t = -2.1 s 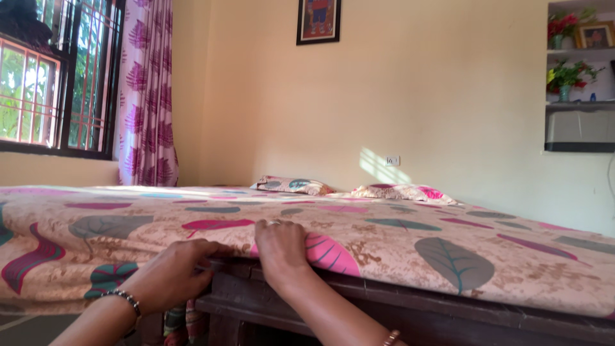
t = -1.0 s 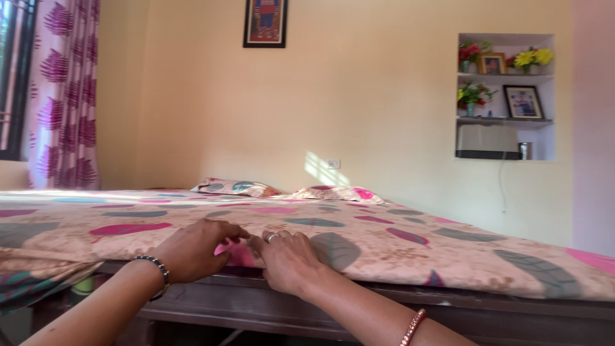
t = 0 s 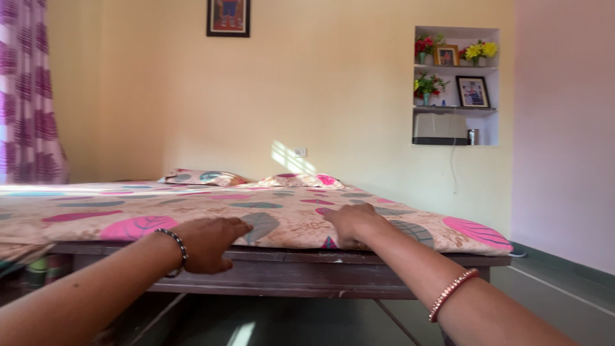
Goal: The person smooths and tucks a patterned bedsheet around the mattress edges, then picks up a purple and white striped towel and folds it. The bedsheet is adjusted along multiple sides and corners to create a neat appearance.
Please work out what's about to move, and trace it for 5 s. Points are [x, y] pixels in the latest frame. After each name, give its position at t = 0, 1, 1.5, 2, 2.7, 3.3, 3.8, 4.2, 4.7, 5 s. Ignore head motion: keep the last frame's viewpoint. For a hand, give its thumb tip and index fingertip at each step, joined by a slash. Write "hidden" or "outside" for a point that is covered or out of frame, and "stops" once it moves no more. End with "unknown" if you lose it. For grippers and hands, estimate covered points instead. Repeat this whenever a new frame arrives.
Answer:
leaf-patterned beige bedsheet: [202, 208] [202, 208] [202, 208] [71, 179] [72, 179] [51, 176] [50, 189] [54, 191] [47, 186] [54, 186]
left hand: [229, 265]/[251, 224] outside outside outside/[28, 217] outside/[10, 228] outside/[11, 198] [0, 239]/[20, 228] [12, 241]/[37, 225] [2, 267]/[24, 223] [11, 260]/[24, 235]
right hand: [357, 244]/[327, 217] [125, 202]/[115, 166] [71, 216]/[73, 196] [46, 244]/[55, 234] [61, 234]/[60, 237] [41, 232]/[37, 225] [46, 238]/[37, 231] [52, 233]/[48, 228] [48, 263]/[26, 237] [56, 238]/[59, 234]

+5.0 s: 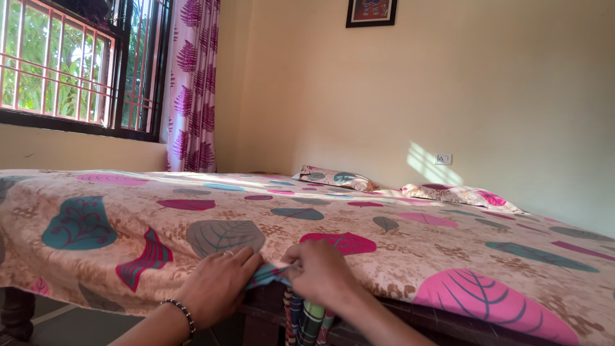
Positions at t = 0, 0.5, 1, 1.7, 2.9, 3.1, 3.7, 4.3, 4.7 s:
left hand: [244, 293]/[255, 264] [240, 275]/[243, 273] [236, 271]/[251, 256] [249, 261]/[251, 261] [292, 280]/[294, 273] [295, 289]/[297, 280] [278, 288]/[290, 276] [264, 281]/[277, 263] [263, 259]/[276, 256]
right hand: [289, 276]/[287, 268] [286, 294]/[290, 279] [290, 277]/[284, 272] [267, 301]/[267, 280] [316, 300]/[317, 285] [314, 298]/[313, 298] [309, 290]/[309, 272] [302, 276]/[288, 267] [289, 286]/[281, 277]

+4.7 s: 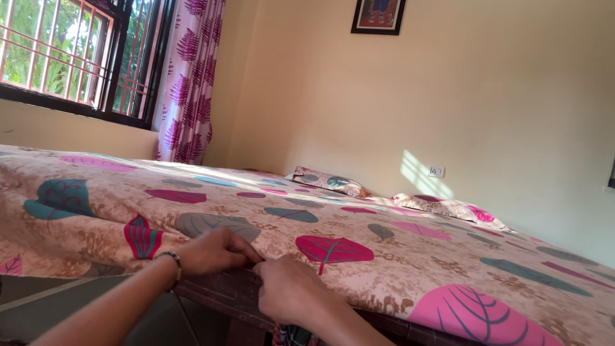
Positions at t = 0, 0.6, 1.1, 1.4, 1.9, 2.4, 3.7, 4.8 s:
leaf-patterned beige bedsheet: [314, 226] [308, 224] [311, 223] [312, 226] [308, 222] [311, 227] [299, 222] [303, 225]
left hand: [244, 261]/[258, 258] [175, 254]/[185, 248] [182, 245]/[181, 247] [161, 241]/[161, 237] [134, 235]/[145, 233] [148, 236]/[147, 238] [113, 227]/[121, 217] [153, 228]/[152, 228]
right hand: [269, 292]/[261, 282] [185, 261]/[203, 254] [188, 279]/[196, 245] [193, 288]/[197, 243] [148, 280]/[145, 238] [156, 269]/[169, 242] [170, 230]/[161, 226] [207, 245]/[203, 231]

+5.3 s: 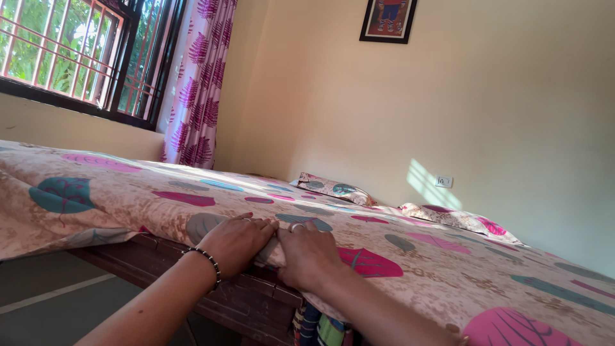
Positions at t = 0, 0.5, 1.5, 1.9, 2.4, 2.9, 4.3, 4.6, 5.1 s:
leaf-patterned beige bedsheet: [329, 235] [339, 234] [344, 237] [342, 233] [342, 230] [354, 242] [371, 242] [376, 238] [437, 266]
left hand: [254, 246]/[273, 222] [258, 249]/[275, 232] [254, 259]/[271, 240] [279, 270]/[297, 246] [280, 267]/[295, 245] [303, 288]/[319, 270] [334, 308]/[360, 262] [331, 319]/[363, 275] [263, 311]/[291, 290]
right hand: [285, 271]/[285, 241] [297, 268]/[294, 225] [286, 262]/[287, 245] [302, 291]/[320, 269] [297, 288]/[311, 262] [354, 332]/[351, 279] [386, 313]/[372, 268] [366, 343]/[372, 275] outside

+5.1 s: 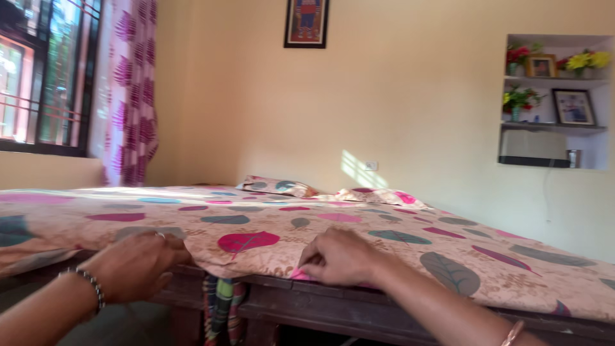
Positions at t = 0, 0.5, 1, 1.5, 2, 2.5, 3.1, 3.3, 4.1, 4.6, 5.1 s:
leaf-patterned beige bedsheet: [259, 226] [271, 238] [246, 222] [246, 221] [255, 225] [232, 220] [218, 223] [204, 219] [200, 215] stops
left hand: [163, 277]/[185, 263] [65, 252]/[94, 235] [124, 241]/[140, 233] [162, 242]/[174, 226] [154, 255]/[160, 243] [162, 244]/[175, 235] [154, 266]/[166, 255] [144, 255]/[155, 248] [176, 243]/[182, 244] [176, 247]/[180, 248] [160, 247]/[168, 244]
right hand: [306, 274]/[304, 269] [303, 268]/[288, 241] [226, 257]/[230, 232] [202, 244]/[203, 225] [205, 247]/[206, 250] [203, 238]/[202, 236] [197, 260]/[195, 254] [186, 252]/[181, 245] [196, 250]/[195, 240] [193, 256]/[195, 241] [189, 248]/[191, 238]

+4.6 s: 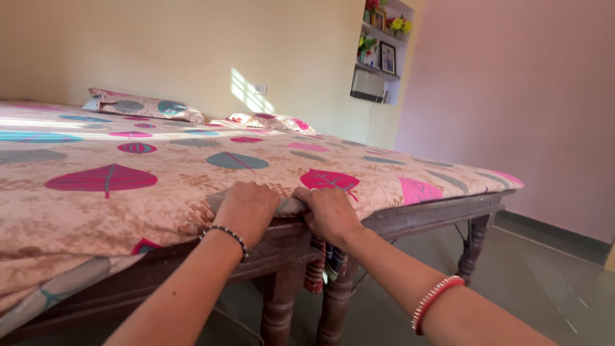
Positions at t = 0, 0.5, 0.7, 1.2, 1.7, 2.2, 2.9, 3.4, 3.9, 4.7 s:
leaf-patterned beige bedsheet: [245, 163] [245, 160] [245, 161] [235, 160] [233, 159] [229, 159] [222, 160] [222, 158] [219, 161] [208, 159]
left hand: [262, 207]/[264, 208] [238, 212]/[245, 205] [186, 216]/[201, 201] [105, 264]/[114, 241] [47, 306]/[62, 255] outside outside outside outside outside
right hand: [310, 214]/[299, 197] [296, 206]/[288, 195] [285, 212]/[274, 196] [199, 248]/[178, 231] [148, 304]/[128, 238] [101, 327]/[30, 269] [67, 250]/[52, 244] outside outside [18, 274]/[15, 231]

